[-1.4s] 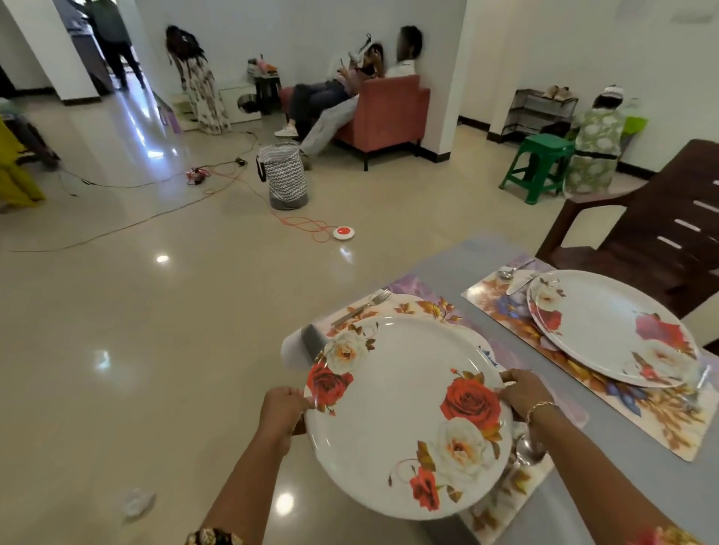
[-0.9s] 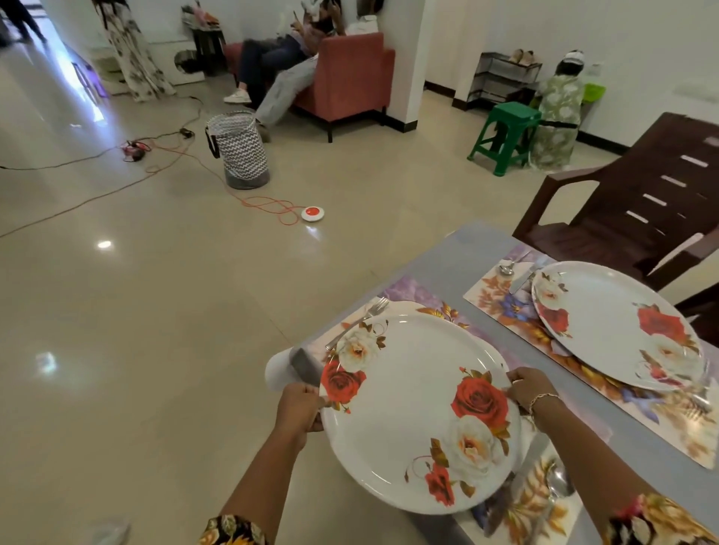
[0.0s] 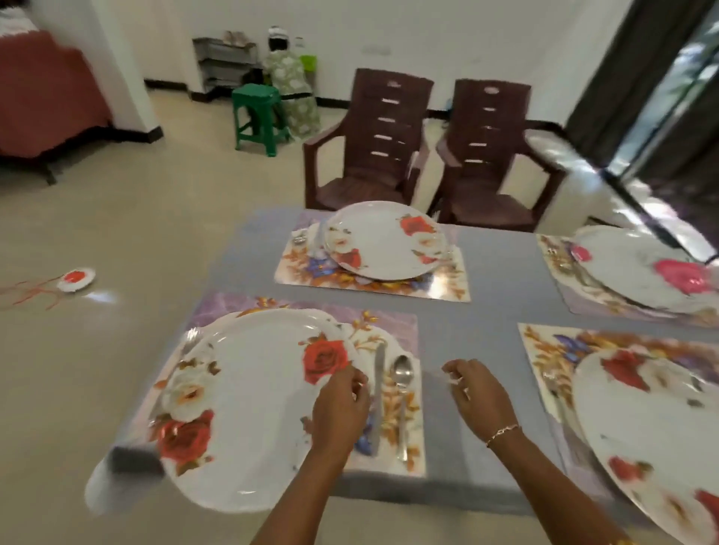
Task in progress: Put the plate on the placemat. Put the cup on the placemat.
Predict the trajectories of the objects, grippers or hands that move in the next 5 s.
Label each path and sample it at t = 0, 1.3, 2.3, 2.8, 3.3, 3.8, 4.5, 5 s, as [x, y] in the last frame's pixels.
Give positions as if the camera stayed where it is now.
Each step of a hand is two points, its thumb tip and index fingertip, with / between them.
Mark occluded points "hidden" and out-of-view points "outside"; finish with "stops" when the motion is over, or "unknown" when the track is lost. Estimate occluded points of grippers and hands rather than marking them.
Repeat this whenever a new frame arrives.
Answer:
left hand: [364, 378]/[366, 379] outside outside outside outside outside outside outside
right hand: [455, 384]/[445, 369] outside outside outside outside outside outside outside

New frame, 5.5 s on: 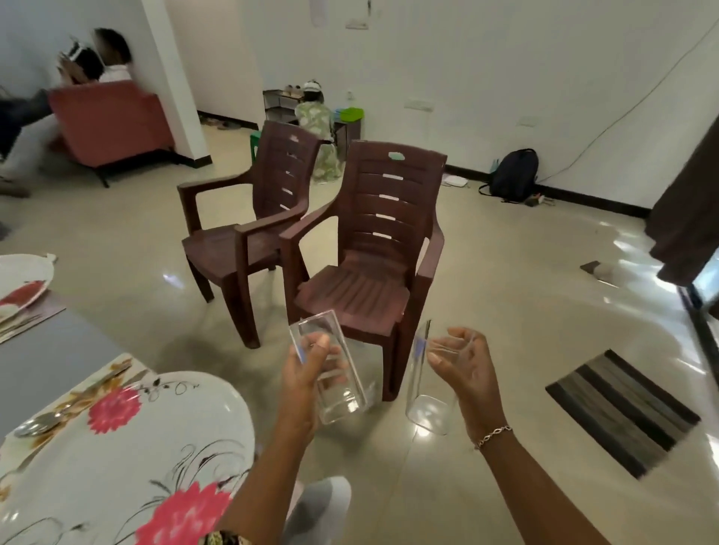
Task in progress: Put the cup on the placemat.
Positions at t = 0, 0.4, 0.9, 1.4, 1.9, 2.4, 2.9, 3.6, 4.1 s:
clear cup with blue sticker: [436, 380] [389, 275] [265, 246] [122, 266] outside outside outside stops
clear cup with blue sticker: [329, 367] [319, 300] [224, 285] [99, 323] [49, 412] outside outside outside outside
left hand: [329, 342]/[330, 342] [327, 283]/[310, 281] [233, 263]/[206, 278] [99, 297]/[65, 328] [58, 373]/[18, 440] [14, 416]/outside [7, 348]/outside outside outside
right hand: [430, 363]/[444, 333] [382, 266]/[386, 250] [255, 244]/[249, 234] [118, 258]/[85, 262] outside outside outside outside outside

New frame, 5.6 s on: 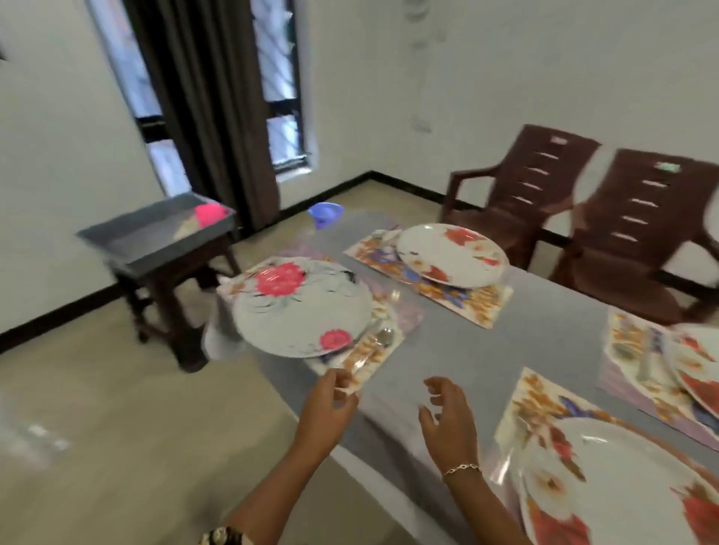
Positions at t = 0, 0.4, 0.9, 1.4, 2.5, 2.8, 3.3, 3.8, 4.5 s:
clear cup with blue sticker: hidden hidden [173, 203] [173, 203] [173, 203] [173, 203] [169, 202] [155, 192] [212, 158]
clear cup with blue sticker: hidden hidden [188, 200] [188, 200] [188, 200] [188, 200] [186, 204] [184, 180] [241, 157]
left hand: [357, 394]/[354, 379] [162, 346]/[157, 335] [78, 292]/[75, 287] [103, 237]/[101, 235] [160, 196]/[154, 197] [172, 202]/[161, 201] [177, 204]/[168, 202] [163, 193]/[155, 192] [211, 149]/[219, 159]
right hand: [421, 406]/[422, 384] [211, 334]/[207, 317] [135, 286]/[132, 273] [154, 231]/[153, 222] [195, 188]/[193, 183] [192, 192]/[193, 188] [188, 202]/[183, 198] [177, 179]/[184, 178] [236, 144]/[243, 152]

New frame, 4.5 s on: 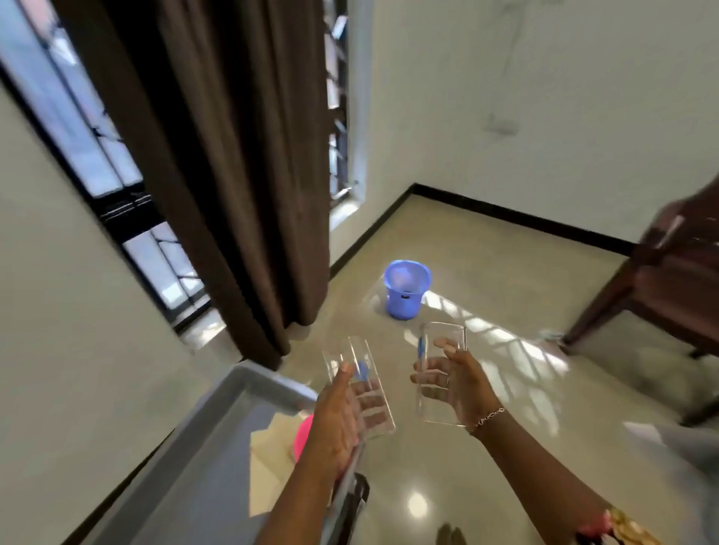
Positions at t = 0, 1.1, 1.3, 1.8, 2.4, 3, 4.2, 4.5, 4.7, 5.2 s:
clear cup with blue sticker: [361, 388] [698, 264] outside outside outside outside outside outside hidden hidden
clear cup with blue sticker: [440, 373] outside outside outside outside outside hidden hidden hidden hidden
left hand: [355, 365]/[380, 387] [717, 255]/[709, 262] outside outside outside outside outside unknown
right hand: [441, 354]/[430, 346] outside outside outside outside outside outside unknown

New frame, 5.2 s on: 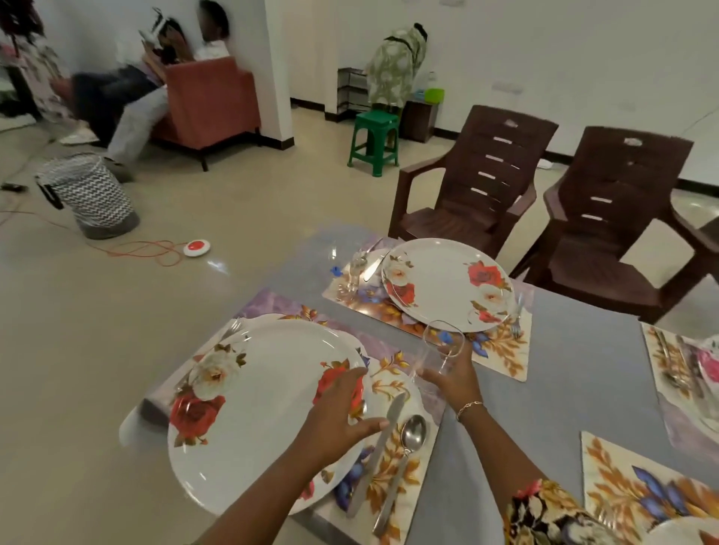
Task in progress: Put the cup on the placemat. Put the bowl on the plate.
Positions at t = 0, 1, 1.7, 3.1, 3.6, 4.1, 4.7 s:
left hand: [390, 416]/[369, 361] [364, 415]/[386, 389] [429, 518]/[449, 485] unknown
right hand: [416, 374]/[446, 337] [362, 460]/[376, 470] outside/[465, 542] unknown

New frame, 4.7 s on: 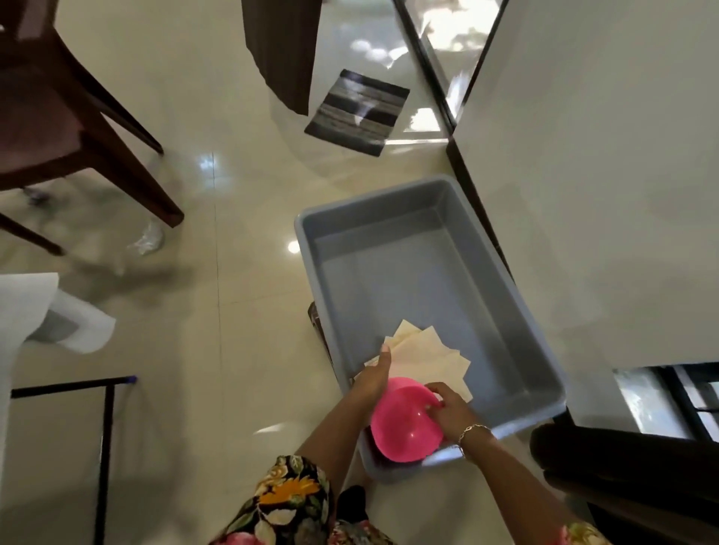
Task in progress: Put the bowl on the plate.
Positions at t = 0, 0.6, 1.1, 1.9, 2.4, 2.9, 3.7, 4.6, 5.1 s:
stack of pink bowls: [406, 420] [439, 439] outside outside outside outside outside outside outside
left hand: [386, 338]/[399, 366] [396, 408]/[425, 417] outside outside outside outside outside outside outside
right hand: [432, 406]/[419, 389] [459, 399]/[458, 388] outside/[198, 497] outside outside outside outside outside outside

